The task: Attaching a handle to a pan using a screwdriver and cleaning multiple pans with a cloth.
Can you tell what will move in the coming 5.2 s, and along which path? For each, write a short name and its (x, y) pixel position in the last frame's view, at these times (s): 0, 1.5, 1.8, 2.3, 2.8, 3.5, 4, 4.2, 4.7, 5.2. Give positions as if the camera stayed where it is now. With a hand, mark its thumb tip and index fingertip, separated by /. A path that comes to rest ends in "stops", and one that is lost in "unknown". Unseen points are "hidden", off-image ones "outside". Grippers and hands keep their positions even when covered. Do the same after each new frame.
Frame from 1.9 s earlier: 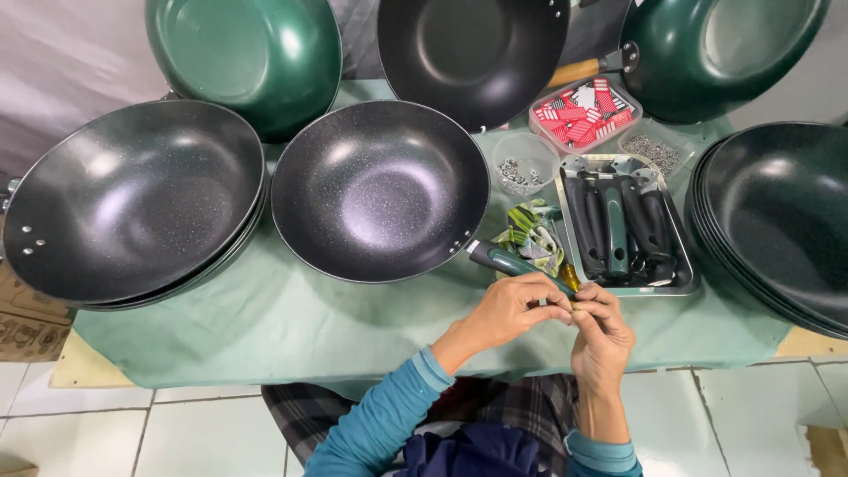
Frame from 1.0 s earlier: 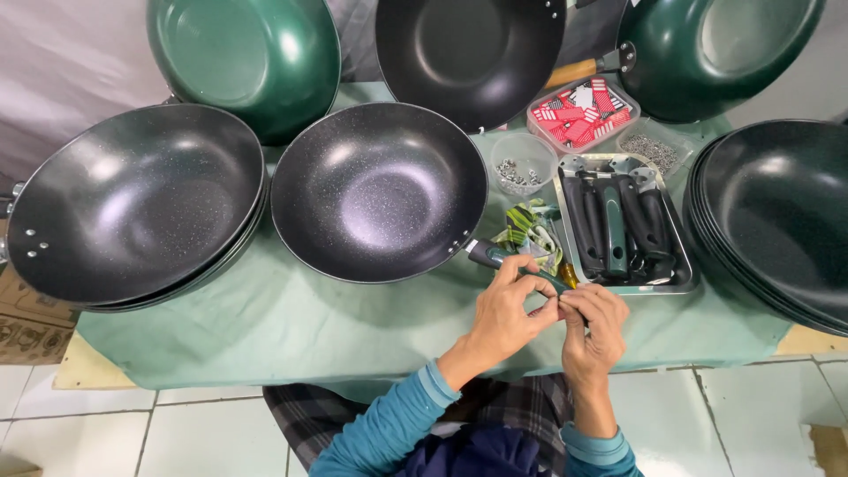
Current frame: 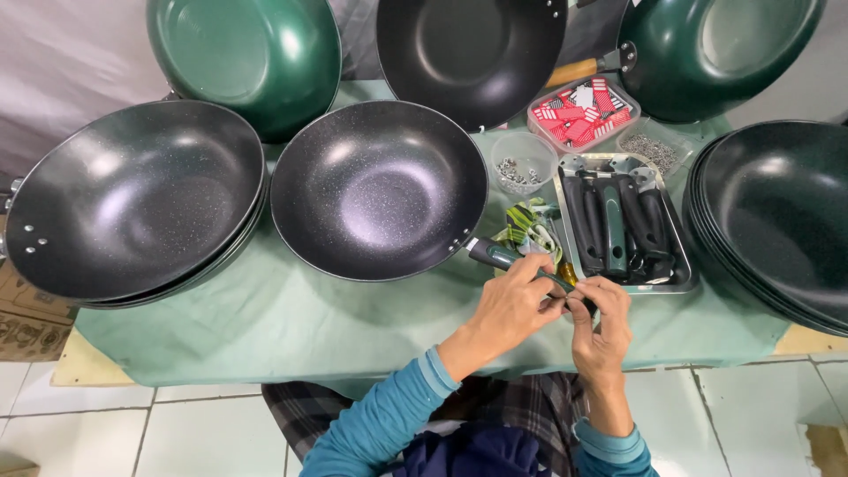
red and white hang tag: hidden hidden (562, 318) (562, 316) (559, 317) (560, 316) (562, 315) (560, 314) (555, 314) (555, 302)

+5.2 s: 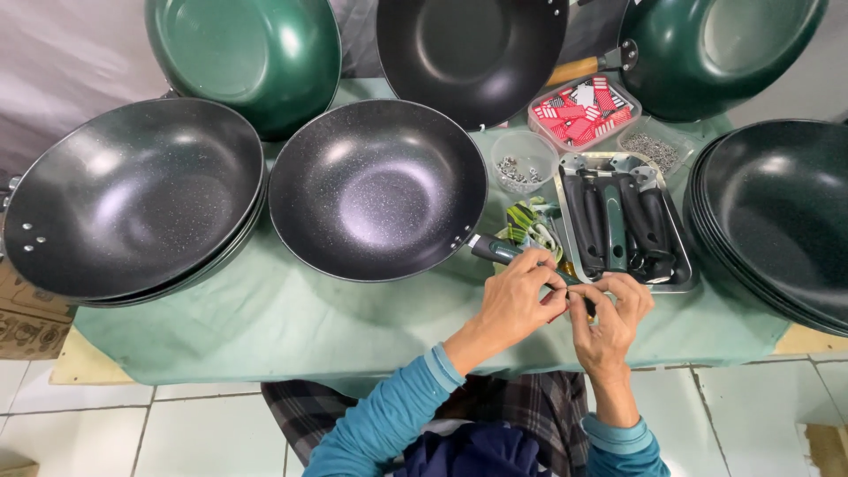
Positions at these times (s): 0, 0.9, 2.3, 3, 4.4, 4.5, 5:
green wok with speckled black interior: (378, 191) (376, 196) (364, 210) stops
green patterned cloth: (531, 227) (531, 227) (490, 227) (494, 237) (521, 248) (533, 246) (514, 237)
red and white hang tag: (558, 301) (556, 281) hidden hidden hidden hidden (542, 265)
left hand: (560, 288)/(553, 291) (487, 255)/(497, 251) (441, 281)/(429, 278) stops
right hand: (571, 286)/(573, 285) (573, 265)/(557, 258) (529, 199)/(529, 182) (525, 206)/(530, 199) (542, 245)/(537, 193) (551, 239)/(549, 196) (521, 234)/(524, 204)

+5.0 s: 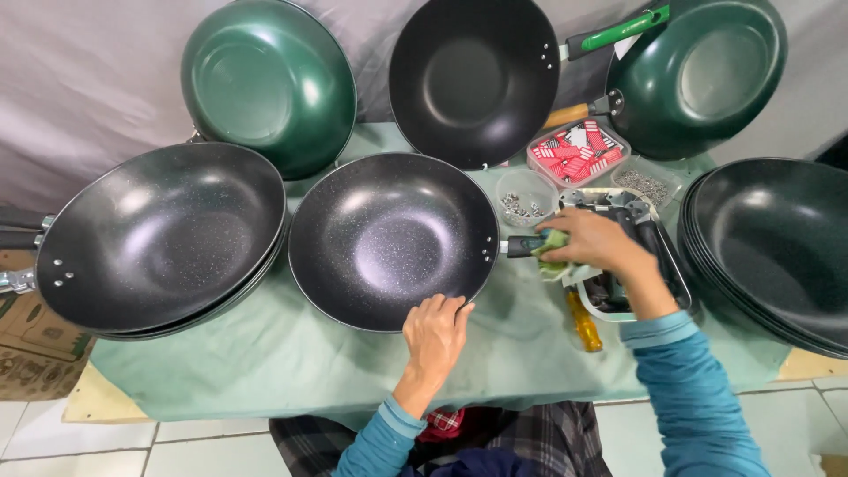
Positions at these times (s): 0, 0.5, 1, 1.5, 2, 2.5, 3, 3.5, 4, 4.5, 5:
green patterned cloth: (555, 254) (543, 245) (600, 251) (535, 254) (560, 252) (589, 250) (529, 246) (520, 271) (551, 260) (514, 283) (523, 286)
red and white hang tag: (583, 274) (583, 274) (583, 274) (583, 274) (583, 274) (583, 274) (583, 274) (583, 274) (583, 274) (583, 274) (656, 294)
left hand: (474, 302)/(463, 304) (477, 301)/(465, 303) (470, 305)/(464, 301) (476, 302)/(465, 302) (478, 302)/(467, 302) (478, 303)/(466, 302) (478, 302)/(467, 301) (478, 303)/(467, 303) (478, 302)/(468, 302) (487, 286)/(485, 277) (498, 286)/(497, 274)
right hand: (541, 259)/(541, 232) (525, 252)/(522, 240) (588, 258)/(579, 246) (519, 259)/(526, 231) (523, 251)/(508, 226) (602, 255)/(582, 227) (543, 258)/(511, 235) (506, 266)/(508, 236) (536, 248)/(542, 229) (502, 287)/(495, 263) (512, 280)/(524, 258)

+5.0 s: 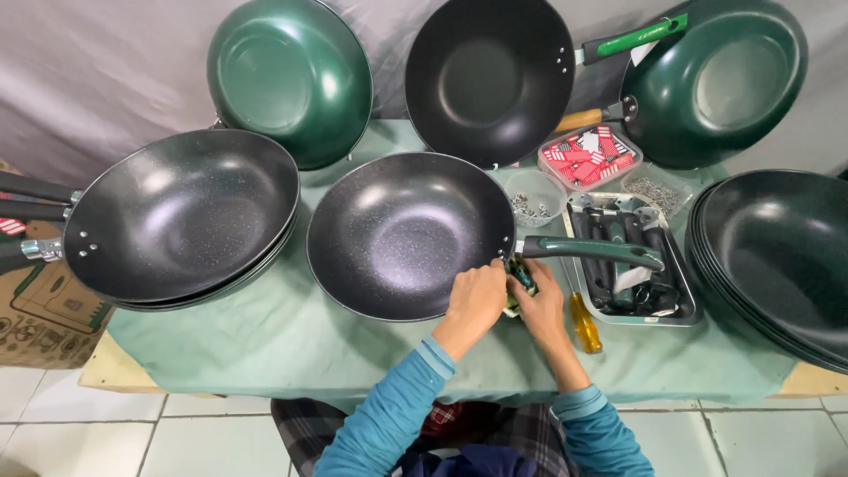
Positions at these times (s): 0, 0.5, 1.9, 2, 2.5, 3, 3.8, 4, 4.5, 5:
green wok with speckled black interior: (411, 236) (480, 228) (430, 222) (429, 223) (428, 223) (428, 218) (422, 221) (419, 225) (439, 218) (437, 225)
green patterned cloth: (518, 284) (534, 254) (532, 157) (535, 158) (542, 157) (466, 130) (366, 200) (333, 289) (320, 241) (382, 138)
red and white hang tag: (631, 278) (612, 143) (176, 273) (185, 273) (176, 281) (202, 308) (205, 338) (208, 338) (222, 339) (210, 347)
left hand: (493, 282)/(493, 270) (480, 238)/(485, 246) (331, 271)/(358, 263) (332, 272)/(358, 269) (278, 230)/(316, 217) (322, 240)/(329, 234) (313, 254)/(322, 258) (319, 255)/(333, 258) (307, 272)/(332, 262) (306, 273)/(334, 260)
right hand: (508, 277)/(522, 257) (547, 233)/(555, 212) (544, 125)/(519, 120) (542, 119)/(514, 123) (514, 141)/(517, 127) (462, 95)/(457, 99) (358, 168)/(362, 152) (312, 282)/(313, 267) (301, 213)/(317, 195) (363, 107)/(390, 125)

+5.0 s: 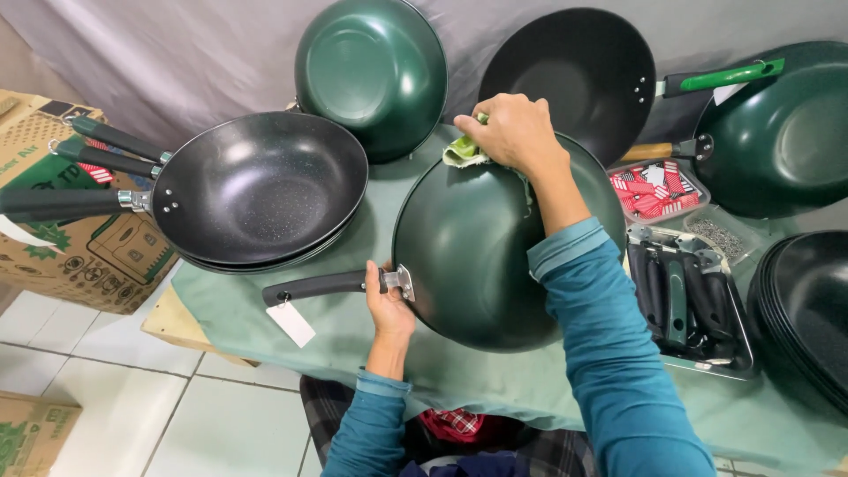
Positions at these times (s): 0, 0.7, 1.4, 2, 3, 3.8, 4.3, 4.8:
green wok with speckled black interior: (504, 241) (515, 242) (512, 223) (505, 209) (515, 209) (500, 209) stops
green patterned cloth: (466, 148) (461, 154) (479, 172) (588, 130) (626, 221) (560, 159) (444, 242) (428, 223)
red and white hang tag: (290, 323) (308, 320) (311, 321) (322, 326) (323, 323) (320, 326) stops
left hand: (365, 267)/(392, 259) (400, 222)/(404, 216) (403, 195)/(415, 209) (397, 201)/(411, 212) (400, 201)/(414, 213) (383, 194)/(412, 208) (369, 201)/(411, 212) (373, 194)/(415, 208)
right hand: (455, 116)/(475, 137) (456, 120)/(475, 138) (478, 140)/(490, 138) (612, 102)/(607, 113) (640, 215)/(649, 194) (554, 156)/(561, 132) (434, 266)/(426, 254) (414, 243)/(409, 230)

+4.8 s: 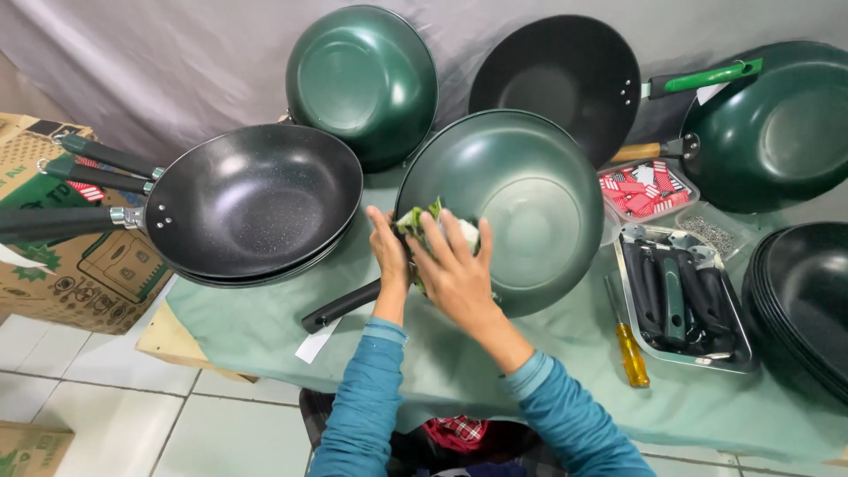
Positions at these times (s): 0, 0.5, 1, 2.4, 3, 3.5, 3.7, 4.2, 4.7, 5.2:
green patterned cloth: (427, 231) (494, 266) (575, 288) (594, 149) (421, 227) (532, 208) (490, 276) (549, 261) (449, 223) (518, 271)
red and white hang tag: (317, 341) (321, 350) (317, 356) (321, 358) (317, 357) (319, 361) (316, 362) (317, 364) stops
left hand: (370, 205)/(412, 217) (372, 206)/(412, 218) (396, 207)/(410, 214) (397, 212)/(413, 223) (399, 222)/(413, 226) (395, 216)/(412, 224) stops
right hand: (413, 251)/(408, 239) (477, 277)/(480, 257) (570, 292)/(587, 265) (593, 136)/(594, 122) (413, 249)/(405, 241) (515, 218)/(522, 189) (469, 299)/(467, 276) (530, 274)/(537, 248) (429, 246)/(428, 220) (498, 290)/(505, 261)

